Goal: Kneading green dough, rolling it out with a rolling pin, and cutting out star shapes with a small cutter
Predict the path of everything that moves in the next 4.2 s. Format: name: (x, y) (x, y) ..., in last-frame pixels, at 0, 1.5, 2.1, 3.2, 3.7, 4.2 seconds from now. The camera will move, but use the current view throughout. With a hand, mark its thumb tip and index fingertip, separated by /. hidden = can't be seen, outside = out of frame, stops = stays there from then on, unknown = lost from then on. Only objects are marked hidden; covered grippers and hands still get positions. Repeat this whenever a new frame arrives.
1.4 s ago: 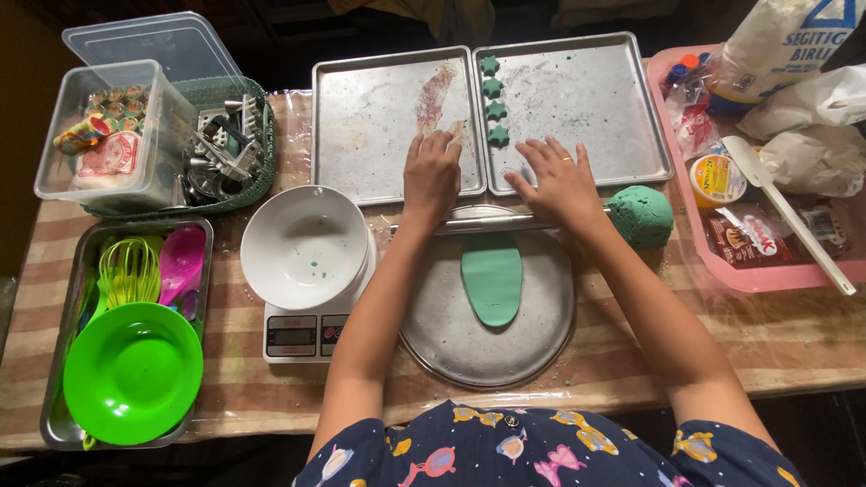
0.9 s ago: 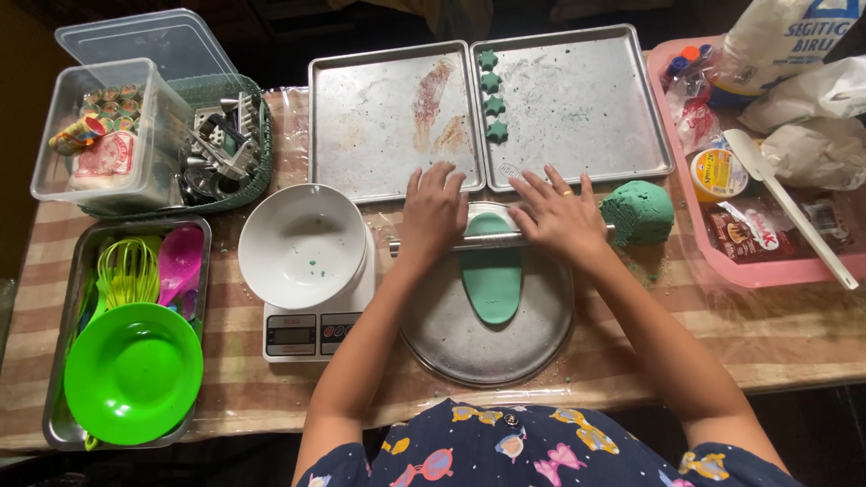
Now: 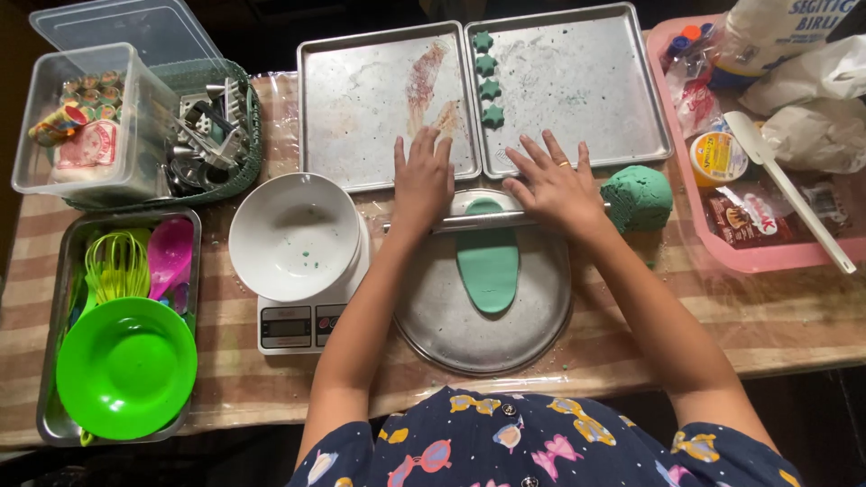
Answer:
steel rolling pin: (492, 221) (785, 148) (792, 166) (789, 185) stops
metal cookie cutter with black handle: (207, 138) (209, 131) (243, 102) (488, 255) stops
left hand: (450, 169)/(450, 143) (229, 148)/(201, 143) (261, 185)/(247, 181) (491, 306)/(487, 300) (494, 306)/(490, 303) (479, 264)/(488, 234)
right hand: (506, 184)/(508, 155) (798, 216)/(822, 203) (779, 212)/(850, 179) (500, 255)/(498, 235) (501, 258)/(498, 238) (521, 242)/(521, 234)

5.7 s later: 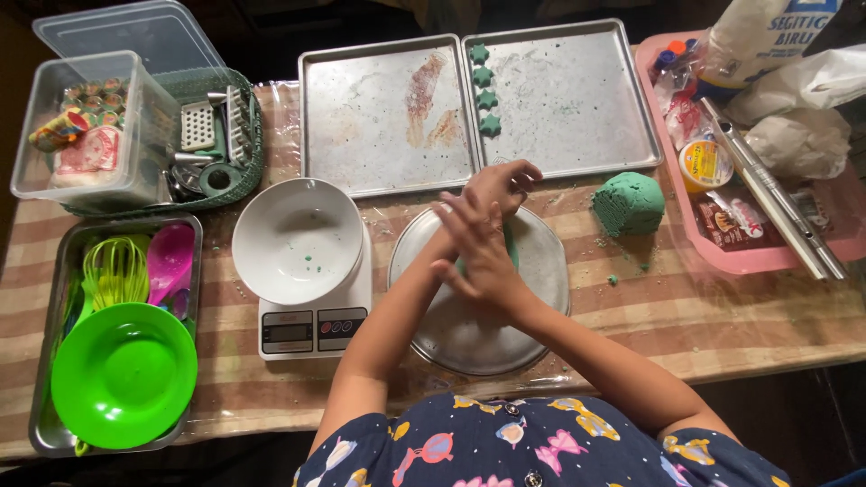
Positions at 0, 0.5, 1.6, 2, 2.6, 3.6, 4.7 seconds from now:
left hand: (524, 195)/(541, 178) (552, 187)/(547, 190) (554, 210)/(555, 196) (553, 210)/(554, 198) (553, 210)/(556, 197) (552, 199)/(558, 181) (523, 174)/(534, 187)
right hand: (435, 261)/(439, 204) (562, 251)/(553, 233) (525, 281)/(534, 243) (518, 280)/(526, 255) (525, 268)/(530, 245) (520, 225)/(519, 213) (510, 285)/(490, 275)

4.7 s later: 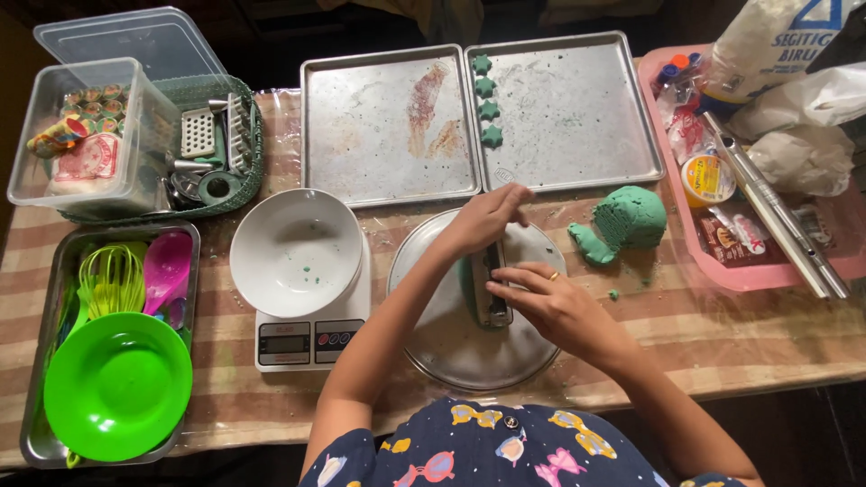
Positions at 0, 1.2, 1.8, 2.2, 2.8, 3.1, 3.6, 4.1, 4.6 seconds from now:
green dough trimming: hidden hidden hidden hidden (470, 297) (471, 304) (473, 304) (466, 276) hidden
left hand: (524, 189)/(534, 201) (474, 243)/(461, 205) (484, 345)/(478, 234) (486, 338)/(479, 237) (491, 331)/(479, 244) (493, 333)/(475, 253) (490, 335)/(479, 265) (483, 265)/(478, 252) (602, 286)/(595, 200)
right hand: (510, 300)/(490, 291) (507, 304)/(493, 292) (506, 305)/(494, 291) (505, 306)/(493, 292) (506, 304)/(493, 292) (506, 304)/(493, 292) (506, 305)/(495, 292) (505, 300)/(488, 276) (582, 198)/(557, 203)

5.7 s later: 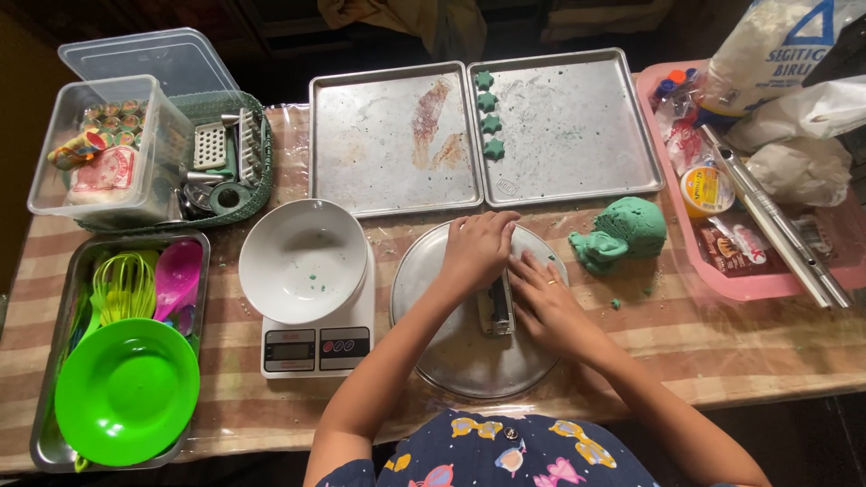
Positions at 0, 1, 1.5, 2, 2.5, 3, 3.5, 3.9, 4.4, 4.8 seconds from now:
left hand: (512, 226)/(518, 219) (511, 223)/(519, 219) (512, 223)/(518, 218) (508, 224)/(514, 219) (508, 225)/(515, 221) (503, 226)/(509, 212) (472, 305)/(476, 259) (474, 330)/(479, 279) (476, 325)/(486, 289) (479, 346)/(483, 304)
right hand: (514, 308)/(500, 273) (515, 310)/(513, 302) (515, 309)/(515, 305) (592, 250)/(593, 247) (542, 283)/(535, 274) (529, 311)/(486, 299) (527, 317)/(486, 300) stops

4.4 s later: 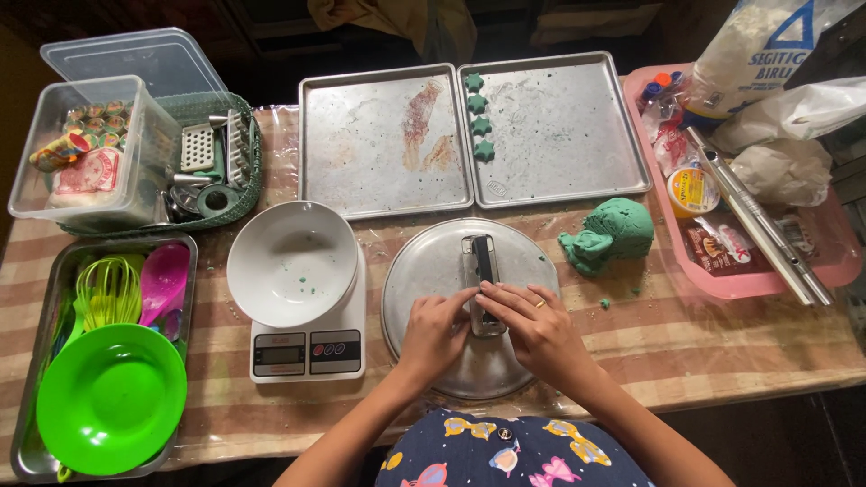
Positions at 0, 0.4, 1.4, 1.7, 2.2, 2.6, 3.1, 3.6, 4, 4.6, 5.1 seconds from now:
metal cookie cutter with black handle: (483, 284) (485, 284) (486, 282) (492, 293) (492, 293) (494, 287) (489, 293) (483, 286) (530, 231) (519, 291) (183, 132)
small green dough scrap: hidden hidden (492, 346) (489, 324) (535, 272) (602, 236) hidden hidden hidden hidden hidden
left hand: (468, 327)/(477, 291) (471, 347)/(474, 306) (482, 362)/(482, 320) (474, 338)/(470, 283) (532, 275)/(524, 238) (507, 246)/(517, 222) (499, 243)/(503, 218) (457, 332)/(449, 256) (457, 328)/(451, 247) (481, 276)/(503, 240) (151, 141)/(147, 153)
right hand: (515, 322)/(475, 300) (514, 321)/(477, 300) (517, 322)/(480, 300) (516, 313)/(493, 292) (528, 282)/(530, 264) (605, 234)/(598, 229) (553, 286)/(542, 257) (476, 282)/(480, 229) (550, 233)/(558, 149) (538, 288)/(511, 253) (703, 217)/(697, 198)

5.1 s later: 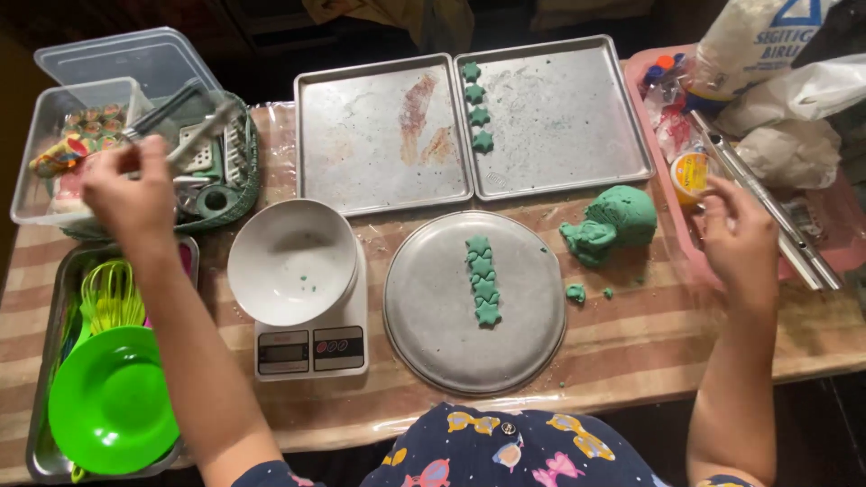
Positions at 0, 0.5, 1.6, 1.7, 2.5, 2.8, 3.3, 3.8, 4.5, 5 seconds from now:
metal cookie cutter with black handle: (183, 129) (205, 147) stops
green dough star: (478, 246) (478, 246) (484, 246) (483, 246) (476, 244) (485, 202) (519, 175) (514, 197) (513, 183) (517, 188)
left hand: (150, 139)/(148, 151) (339, 177)/(338, 152) (480, 255)/(496, 231) (480, 256)/(494, 234) (478, 241)/(483, 215) (483, 195)/(474, 180) (528, 174)/(518, 138) (523, 206)/(520, 164) (523, 189)/(516, 154) (534, 205)/(528, 161)
right hand: (714, 198)/(708, 179) (750, 198)/(756, 179) (527, 238)/(512, 225) (522, 246)/(506, 225) (486, 261)/(482, 219) (502, 221)/(500, 200) (527, 176)/(527, 166) (520, 193)/(516, 194) (531, 190)/(528, 187) (539, 190)/(535, 197)

